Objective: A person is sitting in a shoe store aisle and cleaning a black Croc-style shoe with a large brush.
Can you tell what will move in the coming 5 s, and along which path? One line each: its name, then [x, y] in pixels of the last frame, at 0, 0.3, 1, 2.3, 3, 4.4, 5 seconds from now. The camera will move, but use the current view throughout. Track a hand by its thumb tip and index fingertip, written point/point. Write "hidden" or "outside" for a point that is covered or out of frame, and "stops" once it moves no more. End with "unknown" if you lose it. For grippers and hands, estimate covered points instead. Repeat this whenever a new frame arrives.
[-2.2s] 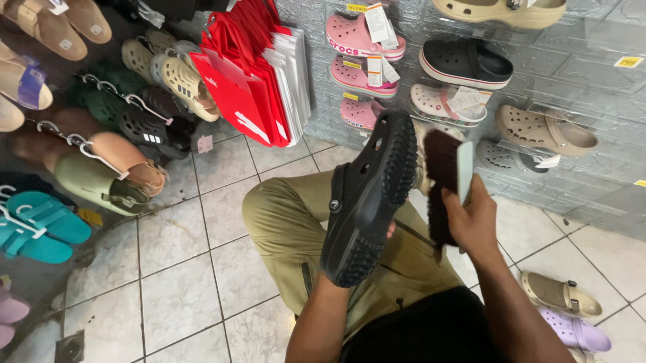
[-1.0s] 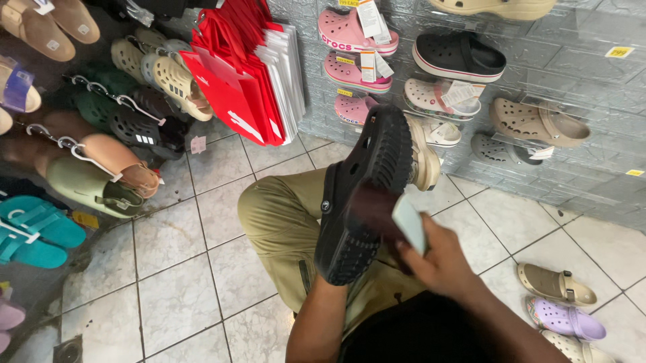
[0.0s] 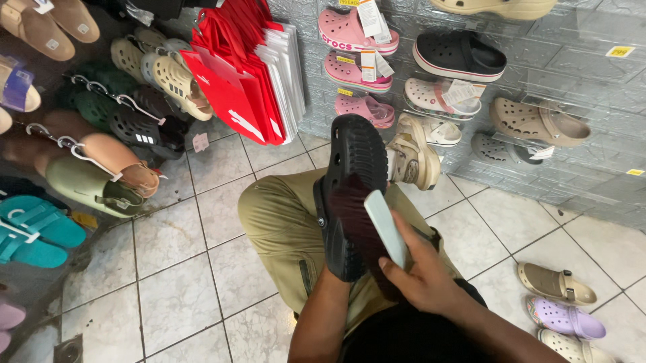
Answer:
black Croc-style clog: [349, 192] [348, 198] [355, 200] [369, 204] [370, 204] [370, 188] [365, 184]
large brush with maroon bristles: [371, 230] [418, 207] [408, 199] [459, 194] [427, 222] [410, 236] [417, 210]
left hand: [324, 222]/[338, 208] [321, 225]/[333, 212] [328, 225]/[337, 217] [373, 204]/[391, 205] [378, 202]/[400, 207] [365, 190]/[350, 165] [352, 198]/[335, 164]
right hand: [386, 264]/[394, 210] [418, 217]/[441, 178] [412, 210]/[424, 162] [452, 212]/[486, 164] [427, 236]/[444, 191] [422, 263]/[423, 208] [424, 245]/[425, 196]

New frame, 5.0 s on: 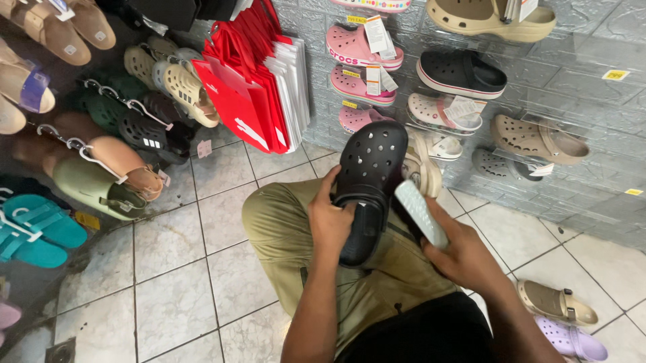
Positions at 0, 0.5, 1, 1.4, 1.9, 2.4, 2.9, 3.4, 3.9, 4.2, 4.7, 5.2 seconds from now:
black Croc-style clog: [367, 190] [369, 190] [375, 192] [394, 206] [388, 204] [373, 203] [371, 204] [370, 205] [358, 193] stops
large brush with maroon bristles: [418, 217] [458, 186] [437, 213] [470, 185] [448, 195] [446, 205] [443, 209] [444, 213] [452, 211] [437, 214] stops
left hand: [354, 204]/[339, 170] [340, 215]/[340, 172] [344, 219]/[349, 176] [363, 225]/[373, 185] [383, 215]/[367, 181] [392, 208]/[393, 218] [401, 217]/[401, 208] [400, 217]/[402, 210] [376, 209]/[376, 194] [378, 210]/[378, 194] [380, 211]/[380, 197] [379, 210]/[380, 200]
right hand: [424, 251]/[425, 203] [458, 209]/[474, 161] [449, 236]/[448, 186] [481, 192]/[461, 181] [435, 198]/[435, 186] [433, 208]/[438, 195] [430, 218]/[439, 194] [434, 222]/[443, 198] [439, 225]/[448, 215] [426, 229]/[435, 215] [426, 228]/[436, 212] [435, 230]/[444, 205]

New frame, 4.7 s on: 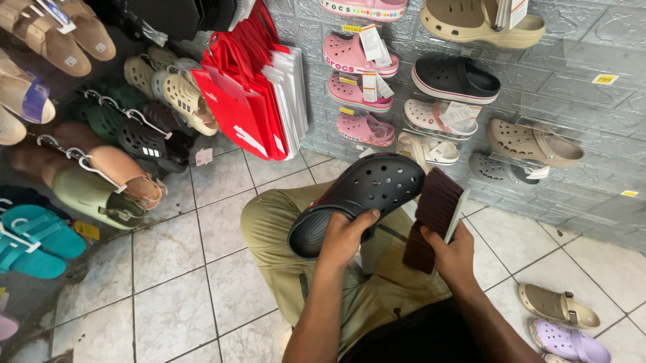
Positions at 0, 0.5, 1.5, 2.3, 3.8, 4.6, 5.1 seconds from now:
black Croc-style clog: [357, 200] [354, 200] [355, 197] [371, 202] [364, 206] [364, 216] [356, 216]
large brush with maroon bristles: [435, 220] [434, 220] [437, 205] [401, 235] [425, 181] [399, 204] [371, 220]
left hand: [377, 216]/[377, 202] [377, 215]/[378, 205] [390, 221]/[395, 212] [406, 236]/[401, 241] [391, 234]/[377, 230] [410, 225]/[390, 212] [403, 230]/[395, 223]
right hand: [424, 233]/[433, 217] [432, 235]/[441, 209] [442, 227]/[451, 199] [412, 253]/[404, 230] [432, 193]/[429, 171] [412, 207]/[395, 190] [374, 248]/[349, 226]

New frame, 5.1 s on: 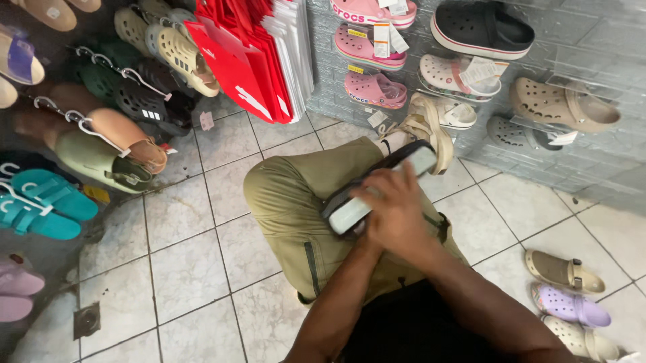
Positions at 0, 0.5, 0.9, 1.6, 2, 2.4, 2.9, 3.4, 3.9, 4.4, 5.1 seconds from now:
black Croc-style clog: [363, 186] [372, 188] [364, 187] [374, 189] [368, 186] [365, 171] [371, 167] [372, 169] [376, 173] [376, 177] [382, 183]
large brush with maroon bristles: [380, 192] [428, 161] [395, 191] [425, 169] [407, 189] [433, 153] [461, 167] [433, 181] [459, 209] stops
left hand: [413, 201]/[405, 193] [420, 200]/[407, 208] [418, 210]/[411, 192] [412, 207]/[407, 215] [420, 204]/[412, 197] [408, 210]/[409, 200] [398, 208]/[398, 185] [402, 207]/[403, 195] [406, 212]/[408, 206] [417, 217]/[420, 190] [428, 216]/[434, 192]
right hand: [381, 220]/[356, 197] [442, 167]/[435, 144] [396, 204]/[371, 191] [417, 174]/[406, 162] [399, 218]/[383, 194] [436, 187]/[453, 160] [457, 188]/[480, 158] [431, 203]/[446, 173] [473, 214]/[435, 190] [478, 208]/[443, 196] [463, 208]/[451, 201]

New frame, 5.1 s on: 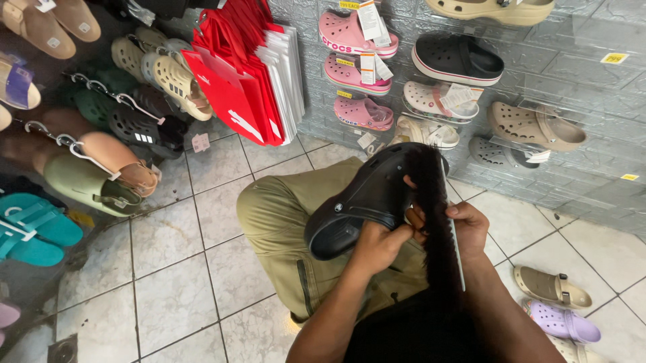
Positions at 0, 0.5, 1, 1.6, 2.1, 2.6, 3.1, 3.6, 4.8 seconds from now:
black Croc-style clog: [370, 198] [371, 194] [369, 191] [367, 185] [369, 185] [371, 188] [383, 190] [409, 188] [408, 143]
large brush with maroon bristles: [440, 220] [443, 220] [428, 212] [407, 228] [396, 215] [402, 245] [401, 247] [425, 230] [427, 214]
left hand: [415, 229]/[420, 207] [406, 233]/[404, 234] [401, 220]/[404, 203] [376, 207]/[373, 196] [363, 191]/[370, 182] [353, 176]/[368, 181] [389, 188]/[394, 200] [418, 231]/[411, 211] [382, 209]/[376, 193]
right hand: [447, 220]/[435, 214] [448, 216]/[434, 206] [437, 234]/[443, 191] [400, 238]/[407, 196] [397, 229]/[415, 195] [413, 243]/[398, 215] [407, 239]/[390, 219] [433, 224]/[415, 200] [421, 222]/[433, 208]

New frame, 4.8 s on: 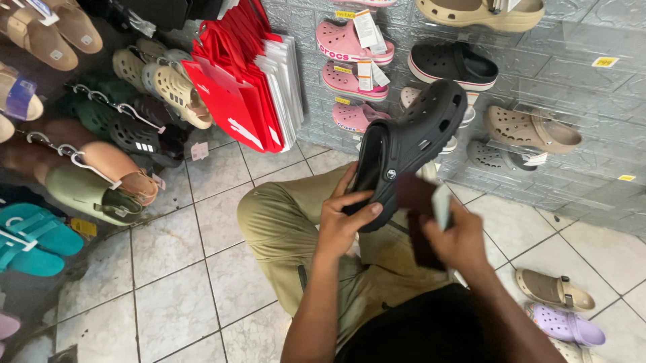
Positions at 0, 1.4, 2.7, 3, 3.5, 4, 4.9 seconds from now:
black Croc-style clog: [406, 148] [396, 143] [381, 137] [374, 137] [377, 142] [390, 158] [371, 151]
large brush with maroon bristles: [426, 218] [415, 210] [370, 261] [363, 266] [398, 204] [477, 112] [432, 151]
left hand: [381, 214]/[375, 198] [370, 204]/[373, 193] [357, 199]/[362, 181] [349, 195]/[357, 178] [351, 191]/[357, 186] [342, 198]/[347, 206] [322, 190]/[334, 194]
right hand: [420, 227]/[431, 212] [409, 224]/[413, 211] [361, 261]/[358, 246] [358, 290]/[349, 267] [395, 220]/[394, 196] [478, 117]/[471, 99] [424, 161]/[427, 143]

